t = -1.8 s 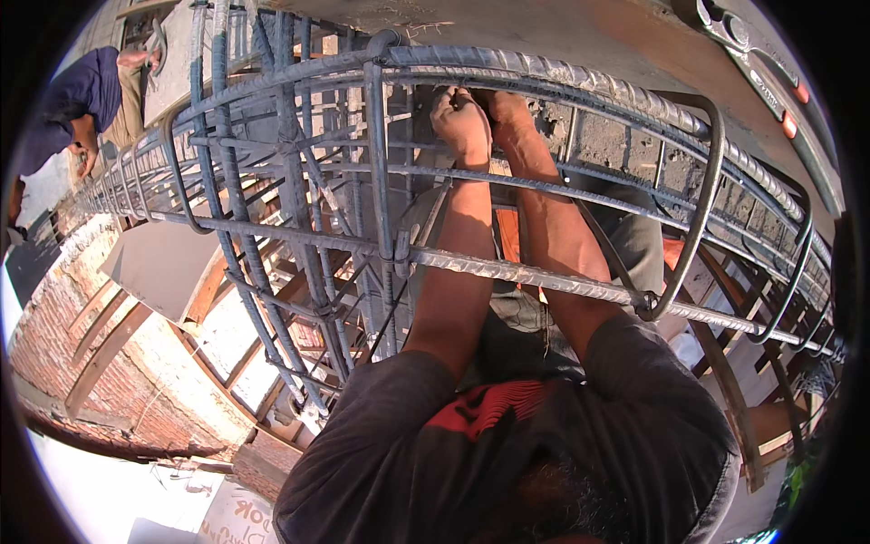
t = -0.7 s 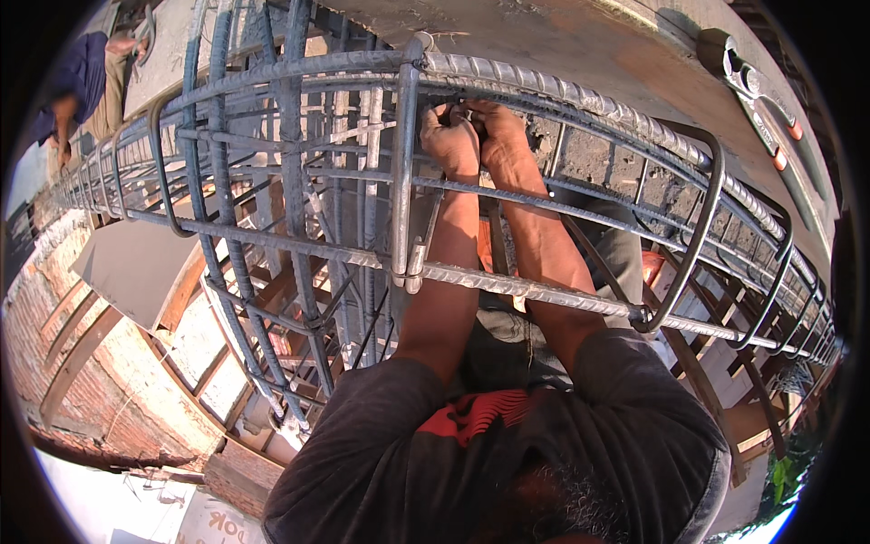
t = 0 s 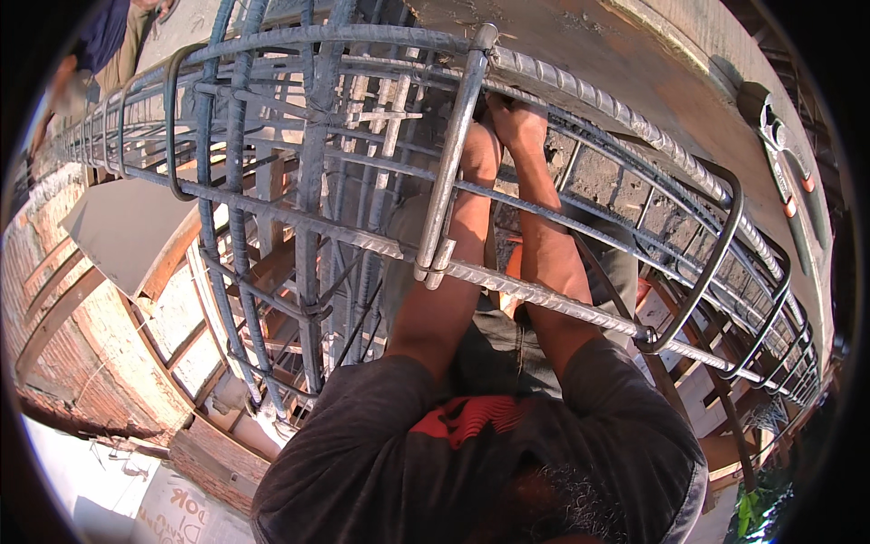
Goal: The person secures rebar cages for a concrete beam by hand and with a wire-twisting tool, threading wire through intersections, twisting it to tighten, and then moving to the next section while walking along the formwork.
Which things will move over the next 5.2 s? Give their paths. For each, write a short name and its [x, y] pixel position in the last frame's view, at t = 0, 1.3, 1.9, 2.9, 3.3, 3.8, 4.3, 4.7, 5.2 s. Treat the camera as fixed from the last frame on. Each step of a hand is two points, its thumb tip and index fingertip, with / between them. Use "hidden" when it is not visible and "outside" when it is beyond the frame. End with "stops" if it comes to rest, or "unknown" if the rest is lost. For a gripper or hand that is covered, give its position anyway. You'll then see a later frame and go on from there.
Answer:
long tie-wire pincers with black and orange handles: [792, 184] [792, 184] [792, 184] [504, 253] [502, 175] [498, 160] [502, 158] [493, 159] [492, 164]
thin steel tie wire: hidden [514, 132] hidden hidden [484, 93] [482, 102] [481, 98] stops
left hand: [481, 108]/[480, 106] [489, 105]/[493, 104] [454, 203]/[458, 199] [465, 128]/[454, 113] [476, 116]/[462, 97] [459, 111]/[459, 88] [468, 114]/[462, 87] [464, 113]/[462, 91] [465, 104]/[457, 93]
right hand: [488, 96]/[501, 91] [525, 255]/[534, 224] [776, 244]/[818, 208] [501, 289]/[517, 263] [482, 204]/[473, 200] [492, 183]/[483, 177] [513, 175]/[502, 168] [491, 175]/[489, 165] [487, 184]/[472, 187]

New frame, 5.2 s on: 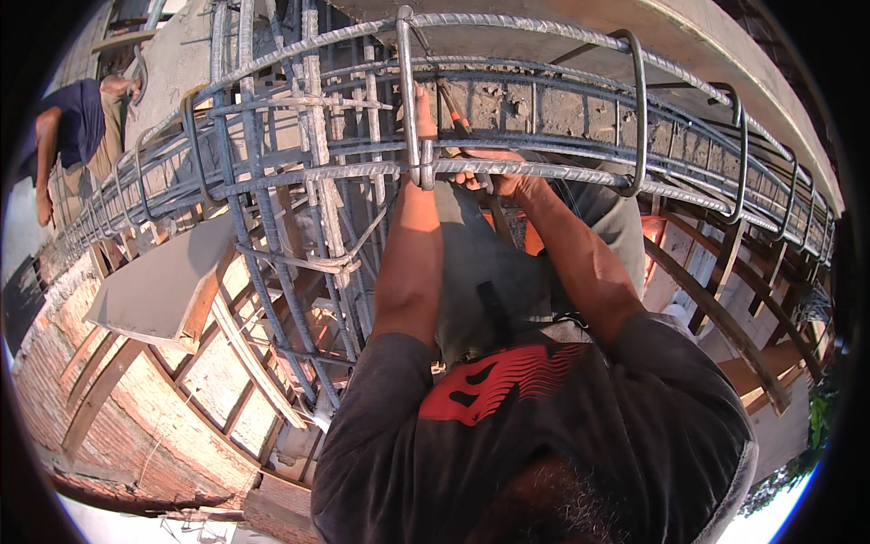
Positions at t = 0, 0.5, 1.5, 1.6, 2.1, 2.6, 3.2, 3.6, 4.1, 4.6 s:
long tie-wire pincers with black and orange handles: [465, 129] [465, 124] [469, 120] [471, 121] [472, 124] [465, 123] [468, 122] [465, 129] [465, 131] [515, 194]
left hand: [427, 91]/[418, 86] [422, 96]/[411, 78] [469, 106]/[481, 115] [464, 109]/[481, 115] [470, 112]/[487, 121] [463, 113]/[477, 117] [483, 109]/[472, 128] [473, 108]/[483, 122] [471, 113]/[480, 122] [490, 152]/[508, 168]
right hand: [468, 147]/[456, 156] [470, 167]/[477, 162] [486, 151]/[488, 134] [488, 152]/[480, 142] [484, 154]/[491, 133] [474, 145]/[465, 151] [473, 168]/[489, 150] [496, 188]/[515, 158] [478, 154]/[475, 165] [501, 204]/[504, 212]

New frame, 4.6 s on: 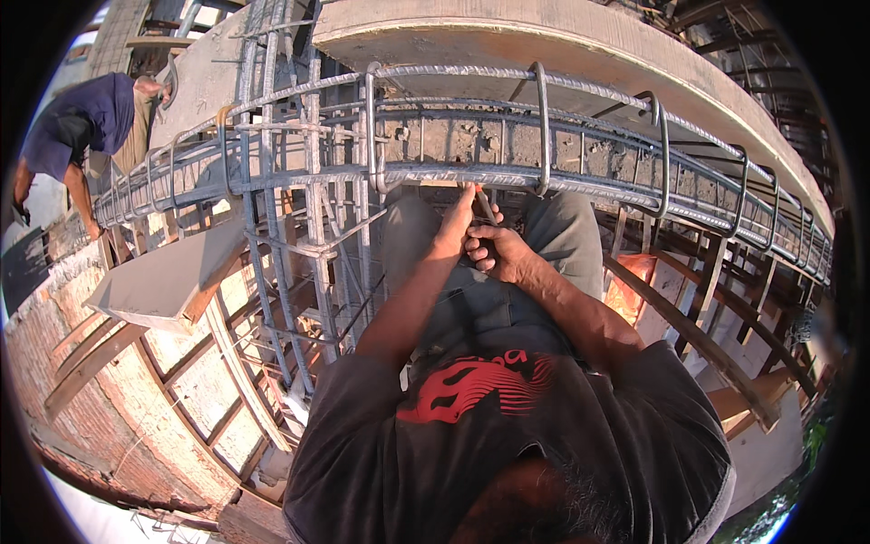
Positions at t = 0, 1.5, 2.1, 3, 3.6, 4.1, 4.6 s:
long tie-wire pincers with black and orange handles: [485, 218] [747, 175] [739, 167] [726, 155] stops
thin steel tie wire: hidden hidden hidden [686, 348] [648, 264] [594, 137] [542, 80]
left hand: [466, 181]/[482, 196] [296, 234]/[337, 238] unknown
right hand: [470, 225]/[473, 232] [750, 109]/[750, 113] unknown

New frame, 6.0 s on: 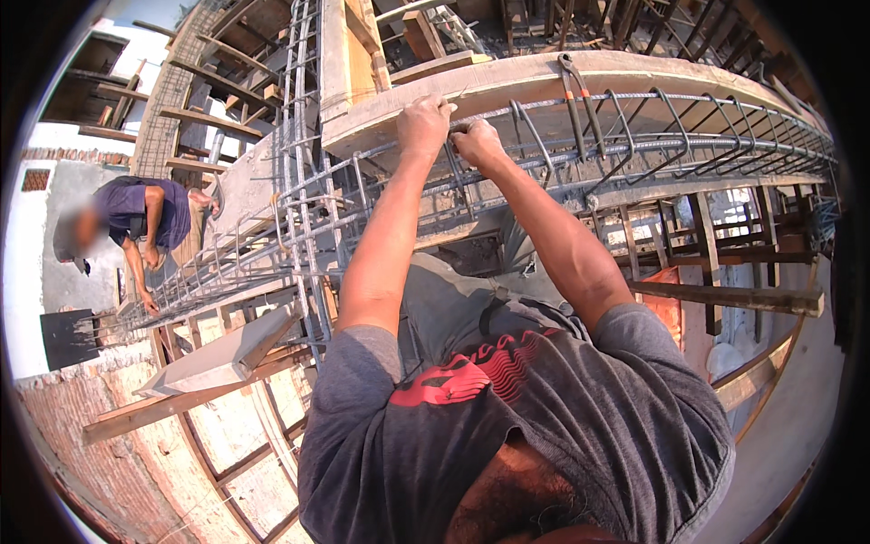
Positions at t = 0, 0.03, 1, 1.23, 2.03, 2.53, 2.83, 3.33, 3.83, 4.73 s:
thin steel tie wire: [453, 122] [452, 122] [450, 129] [447, 129] [452, 128] [441, 132] [451, 131] [434, 104] [445, 125] [436, 148]
left hand: [450, 105]/[443, 105] [453, 108]/[446, 107] [431, 140]/[448, 120] [436, 138]/[451, 116] [438, 137]/[454, 120] [427, 133]/[421, 131] [441, 114]/[435, 122] [448, 123]/[444, 121] [449, 122]/[446, 123] [442, 168]/[440, 165]
right hand: [452, 136]/[453, 136] [450, 137]/[450, 138] [456, 137]/[456, 146] [455, 135]/[454, 141] [459, 133]/[457, 139] [455, 137]/[456, 141] [467, 143]/[471, 144] [423, 77]/[422, 74] [483, 160]/[485, 145] [592, 231]/[599, 203]

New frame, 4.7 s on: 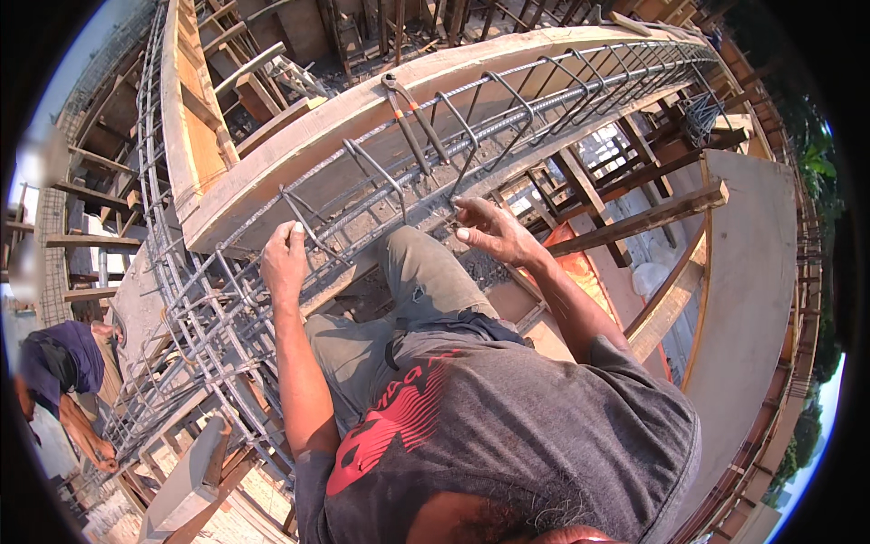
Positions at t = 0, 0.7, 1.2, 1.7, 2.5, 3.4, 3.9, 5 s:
long tie-wire pincers with black and orange handles: [411, 117] [418, 106] [319, 135] [278, 147] [336, 163] [344, 111] [320, 121] [302, 327]
thin steel tie wire: [290, 211] [292, 191] [288, 184] [284, 192] hidden hidden [281, 92] hidden
left hand: [300, 228]/[298, 225] [307, 208]/[290, 200] [313, 205]/[287, 190] [315, 203]/[293, 191] [371, 174]/[336, 131] [377, 126]/[361, 99] [341, 118]/[323, 106] [319, 328]/[296, 312]
right hand: [460, 235]/[460, 205] [421, 125]/[434, 115] [346, 103]/[334, 108] [294, 106]/[282, 114] [393, 164]/[358, 127] [380, 98]/[341, 85] [345, 84]/[312, 87] [345, 340]/[310, 299]

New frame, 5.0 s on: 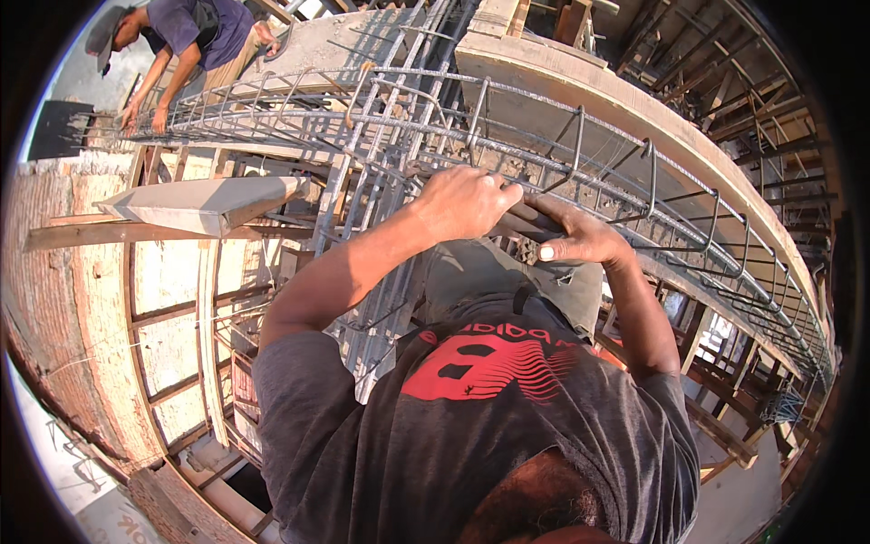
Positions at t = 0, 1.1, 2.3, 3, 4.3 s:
long tie-wire pincers with black and orange handles: [506, 211] [356, 217] [321, 254] [331, 259] [365, 199]
thin steel tie wire: hidden [411, 230] [435, 124] [436, 241] [474, 237]
left hand: [497, 223]/[498, 192] [379, 257]/[362, 201] [342, 269]/[311, 263] [353, 264]/[311, 244] [370, 227]/[379, 210]
right hand: [539, 261]/[521, 197] [385, 245]/[369, 214] [408, 139]/[405, 129] [476, 253]/[473, 250] [502, 250]/[501, 247]

